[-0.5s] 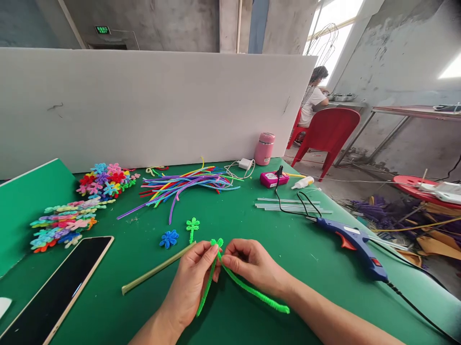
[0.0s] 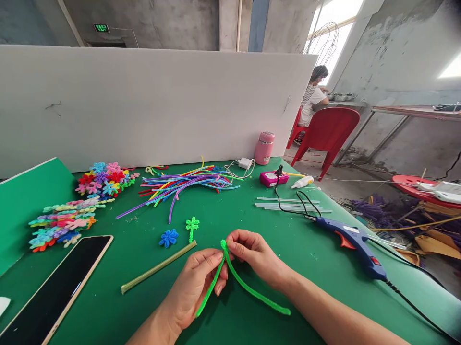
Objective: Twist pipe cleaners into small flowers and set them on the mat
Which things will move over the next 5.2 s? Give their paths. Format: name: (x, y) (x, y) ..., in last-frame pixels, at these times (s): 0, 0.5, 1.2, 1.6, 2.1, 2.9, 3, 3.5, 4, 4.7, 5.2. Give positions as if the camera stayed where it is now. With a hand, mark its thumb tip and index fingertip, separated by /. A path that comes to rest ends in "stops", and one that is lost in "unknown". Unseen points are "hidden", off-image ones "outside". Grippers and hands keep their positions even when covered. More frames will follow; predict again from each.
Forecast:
bright green pipe cleaner: (226, 257) (224, 247) (235, 240) (233, 243) (241, 234) (236, 257) (228, 265) (227, 260) (226, 253) (222, 267) (216, 276)
left hand: (225, 251)/(230, 265) (230, 257)/(229, 266) (226, 265)/(236, 255) (219, 245)/(219, 257) (216, 246)/(216, 259) (212, 244)/(217, 264) (225, 255)/(224, 271) (236, 264)/(229, 276) (236, 259)/(231, 280) (231, 252)/(232, 264) (224, 255)/(227, 255)
right hand: (228, 241)/(229, 251) (223, 257)/(231, 250) (237, 238)/(238, 244) (234, 231)/(243, 245) (245, 223)/(253, 233) (237, 240)/(244, 250) (230, 250)/(237, 259) (227, 258)/(231, 262) (226, 246)/(230, 256) (251, 217)/(249, 196) (232, 248)/(233, 229)

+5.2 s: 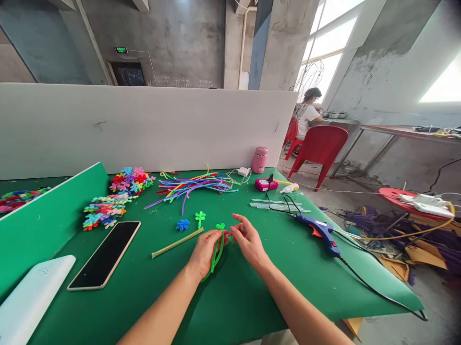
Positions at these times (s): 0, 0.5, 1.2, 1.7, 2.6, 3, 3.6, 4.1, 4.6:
bright green pipe cleaner: (220, 244) (222, 239) (227, 234) (221, 230) (219, 233) stops
left hand: (225, 231)/(227, 232) (227, 228)/(228, 230) (230, 224)/(232, 228) (222, 225)/(225, 227) (223, 226)/(221, 233) (222, 227)/(218, 235) (223, 226)/(219, 236) (223, 225)/(220, 231) (223, 226)/(220, 231)
right hand: (231, 227)/(232, 217) (227, 233)/(226, 219) (226, 233)/(223, 223) (221, 228)/(218, 219) (223, 227)/(222, 218) (225, 228)/(225, 213) (224, 232)/(222, 217) (226, 235)/(222, 216) (227, 236)/(222, 216)

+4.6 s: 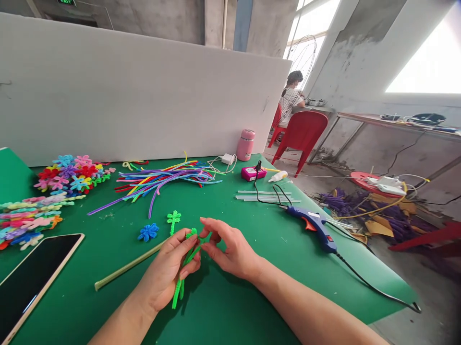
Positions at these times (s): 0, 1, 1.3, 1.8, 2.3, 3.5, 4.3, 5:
bright green pipe cleaner: (194, 251) (192, 250) (193, 249) (192, 249) (187, 251) (195, 267) stops
left hand: (199, 235)/(196, 242) (200, 235)/(197, 241) (199, 234)/(194, 241) (200, 233)/(194, 242) (195, 238)/(187, 249) (207, 243)/(203, 257) stops
right hand: (205, 248)/(198, 222) (206, 249)/(200, 222) (206, 247)/(199, 222) (207, 242)/(202, 220) (207, 231)/(201, 229) (205, 250)/(212, 253) stops

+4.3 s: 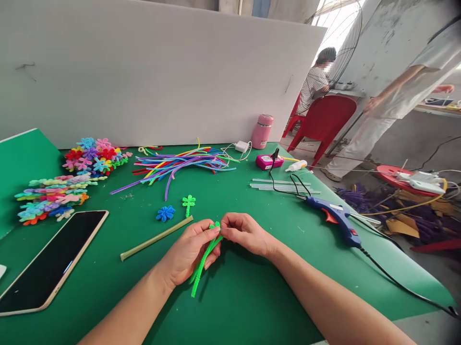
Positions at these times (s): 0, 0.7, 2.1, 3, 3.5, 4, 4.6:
bright green pipe cleaner: (212, 244) (212, 244) (208, 242) (215, 228) (216, 234) (220, 238) (216, 237)
left hand: (222, 229)/(218, 236) (223, 227)/(219, 235) (220, 226)/(212, 237) (218, 225)/(218, 233) (219, 229)/(217, 241) (219, 231)/(214, 245) (223, 218)/(217, 234)
right hand: (222, 232)/(226, 236) (223, 233)/(228, 237) (218, 233)/(220, 236) (221, 219)/(226, 230) (225, 226)/(233, 234) (222, 227)/(231, 237) (224, 220)/(228, 233)

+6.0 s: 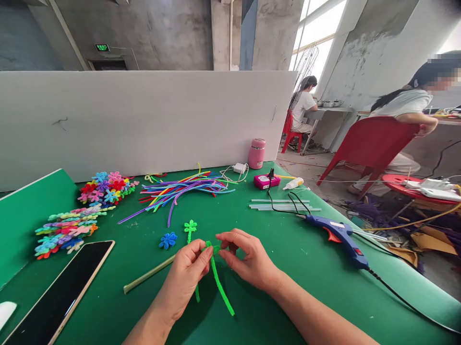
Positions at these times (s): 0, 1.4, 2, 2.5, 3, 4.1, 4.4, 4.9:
bright green pipe cleaner: (212, 261) (218, 268) (215, 269) (220, 270) (216, 262) (210, 257) (210, 257) (215, 258)
left hand: (217, 247)/(207, 262) (224, 262)/(218, 281) (221, 253)/(214, 264) (223, 258)/(222, 275) (218, 250)/(215, 262) (210, 250)/(208, 257) (211, 249)/(209, 256) (216, 247)/(218, 255)
right hand: (222, 253)/(214, 242) (224, 262)/(227, 269) (222, 260)/(221, 263) (222, 255)/(229, 265) (223, 241)/(227, 255) (218, 244)/(217, 251) (214, 248)/(217, 258) (215, 248)/(214, 249)

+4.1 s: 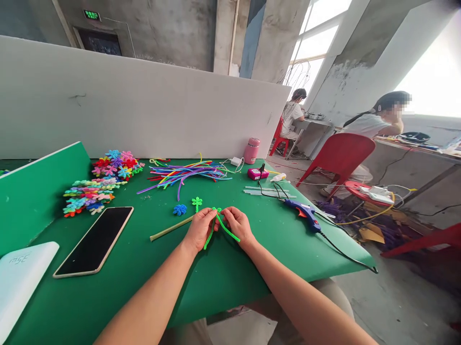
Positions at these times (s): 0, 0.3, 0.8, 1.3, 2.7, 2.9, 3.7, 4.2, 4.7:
left hand: (220, 210)/(218, 216) (221, 210)/(219, 216) (224, 210)/(224, 216) (223, 209)/(222, 215) (224, 209)/(216, 221) (223, 210)/(215, 221) (217, 207)/(211, 219) (215, 204)/(207, 215) (216, 203)/(208, 215)
right hand: (224, 210)/(222, 217) (222, 211)/(222, 220) (222, 211)/(220, 214) (226, 210)/(227, 218) (224, 220)/(231, 225) (223, 219)/(230, 223) (218, 212)/(223, 222) (219, 209)/(217, 211) (217, 211)/(217, 211)

